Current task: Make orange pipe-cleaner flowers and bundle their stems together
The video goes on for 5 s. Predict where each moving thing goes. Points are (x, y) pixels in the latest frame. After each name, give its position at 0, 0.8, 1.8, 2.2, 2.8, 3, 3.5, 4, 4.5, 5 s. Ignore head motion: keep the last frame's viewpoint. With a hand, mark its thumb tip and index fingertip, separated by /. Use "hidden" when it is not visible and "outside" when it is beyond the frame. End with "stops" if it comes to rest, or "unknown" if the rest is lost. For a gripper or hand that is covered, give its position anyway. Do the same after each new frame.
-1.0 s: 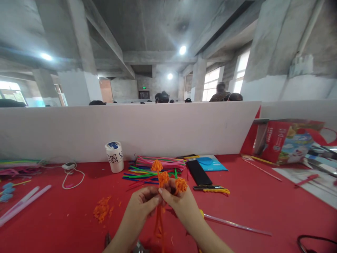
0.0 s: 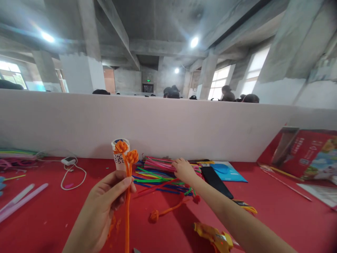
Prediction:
orange pipe-cleaner flower: (121, 148) (126, 149) (145, 158) (183, 184) (195, 177) (155, 157) (154, 160) (173, 173) (194, 198) (201, 221)
orange pipe-cleaner flower: (131, 158) (133, 159) (160, 173) (210, 214) (229, 201) (192, 220) (158, 229) outside stops
long orange pipe cleaner: hidden hidden (180, 213) (234, 228) (238, 228) outside outside (206, 221) (206, 217) outside
left hand: (134, 177)/(129, 182) (133, 179)/(130, 183) (161, 192)/(160, 195) (201, 226)/(191, 225) (188, 210)/(183, 209) (161, 192)/(157, 190) (154, 195)/(155, 191) (172, 202)/(171, 200) (189, 217)/(187, 229) (184, 221)/(189, 229)
right hand: (172, 172)/(171, 166) (165, 175)/(164, 170) (199, 244)/(195, 234) (211, 196)/(201, 193) (213, 208)/(217, 222) (192, 228)/(201, 243) (162, 240)/(162, 250) (214, 231)/(208, 250) (214, 221)/(208, 230) (254, 249)/(234, 251)

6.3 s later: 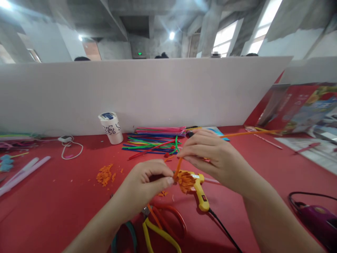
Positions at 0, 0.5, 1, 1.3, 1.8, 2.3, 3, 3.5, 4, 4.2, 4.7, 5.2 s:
orange pipe-cleaner flower: (185, 181) (155, 148) (166, 163) (166, 161) (168, 164) (204, 216) (159, 154) (178, 181) (176, 162) (168, 153) (165, 150) (158, 151)
long orange pipe cleaner: (226, 136) (174, 173) (255, 162) (247, 176) (259, 179) (192, 189) (243, 191) (264, 169) hidden hidden hidden (216, 174)
left hand: (173, 179)/(173, 190) (144, 155)/(150, 163) (155, 166)/(155, 177) (158, 163)/(159, 168) (161, 170)/(162, 177) (181, 223)/(194, 216) (147, 161)/(151, 170) (167, 178)/(165, 192) (171, 170)/(172, 181) (164, 160)/(166, 169) (161, 163)/(161, 167) (149, 160)/(152, 171)
right hand: (184, 154)/(180, 161) (163, 166)/(159, 171) (185, 169)/(181, 178) (188, 175)/(182, 182) (189, 175)/(184, 184) (194, 181)/(190, 185) (177, 169)/(172, 179) (183, 179)/(189, 193) (176, 160)/(176, 167) (171, 161)/(170, 167) (174, 160)/(170, 168) (166, 170)/(163, 178)

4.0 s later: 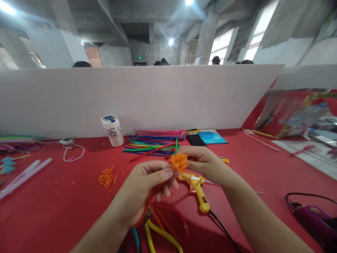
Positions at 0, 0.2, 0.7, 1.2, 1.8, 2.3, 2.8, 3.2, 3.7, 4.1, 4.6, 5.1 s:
orange pipe-cleaner flower: (179, 163) (170, 154) (168, 152) (161, 152) (201, 203) (163, 155) (162, 151) (165, 153) (173, 148) (176, 146) (177, 148) (170, 147)
long orange pipe cleaner: hidden hidden hidden (216, 174) (234, 161) (226, 175) (218, 188) (213, 193) (184, 187) (157, 182) (103, 164) (140, 191)
left hand: (174, 170)/(175, 180) (167, 161)/(169, 170) (165, 163)/(165, 168) (153, 161)/(156, 171) (181, 198)/(181, 216) (154, 164)/(156, 175) (159, 160)/(155, 162) (165, 161)/(164, 164) (164, 163)/(170, 153) (165, 158)/(172, 155) (175, 154)/(179, 167) (163, 157)/(165, 158)
right hand: (178, 161)/(178, 167) (173, 162)/(173, 168) (176, 161)/(173, 169) (169, 170)/(166, 178) (191, 184)/(195, 195) (164, 173)/(170, 185) (164, 161)/(163, 158) (164, 159)/(164, 162) (170, 153)/(171, 154) (176, 151)/(175, 148) (176, 155)/(172, 158) (170, 154)/(166, 148)

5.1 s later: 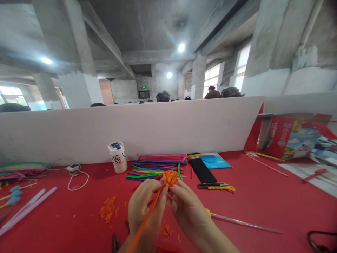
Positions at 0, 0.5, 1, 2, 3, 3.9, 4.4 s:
orange pipe-cleaner flower: (170, 179) (172, 171) (174, 170) (172, 176) stops
long orange pipe cleaner: (143, 225) (168, 204) (188, 211) (126, 174) (123, 174) (146, 220) (130, 154)
left hand: (163, 188)/(166, 190) (165, 180)/(170, 181) (168, 185)/(174, 183) (167, 179)/(168, 187) (166, 180)/(167, 188) (163, 183)/(168, 187) (168, 180)/(168, 188)
right hand: (170, 186)/(167, 179) (170, 177)/(169, 170) (174, 177)/(173, 173) (170, 182)/(168, 182) (169, 179)/(169, 178) stops

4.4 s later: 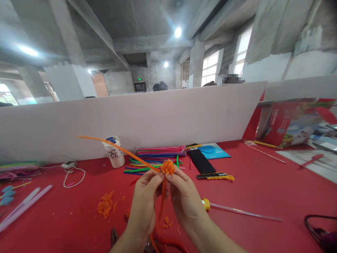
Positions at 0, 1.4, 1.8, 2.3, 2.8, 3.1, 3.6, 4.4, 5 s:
orange pipe-cleaner flower: (167, 169) (173, 168) (175, 169) (170, 166) (168, 168) (170, 166) (167, 165) (171, 166) (173, 166)
long orange pipe cleaner: (121, 149) (131, 175) (137, 168) (144, 216) (138, 168) (148, 172) (133, 212) (136, 179) (140, 212)

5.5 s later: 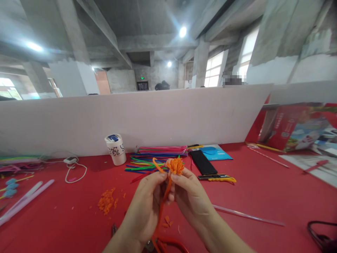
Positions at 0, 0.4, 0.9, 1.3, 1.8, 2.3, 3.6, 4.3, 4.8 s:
long orange pipe cleaner: (155, 162) (127, 168) (106, 198) (147, 164) (153, 214) (160, 165) (145, 161) (144, 212) (140, 165)
left hand: (168, 174)/(173, 181) (167, 172)/(168, 174) (167, 175)/(171, 179) (169, 175)/(170, 180) (165, 179)/(174, 180) (169, 174)/(172, 182) (168, 172)/(168, 181) (168, 177)/(172, 182) (167, 174)/(168, 181)

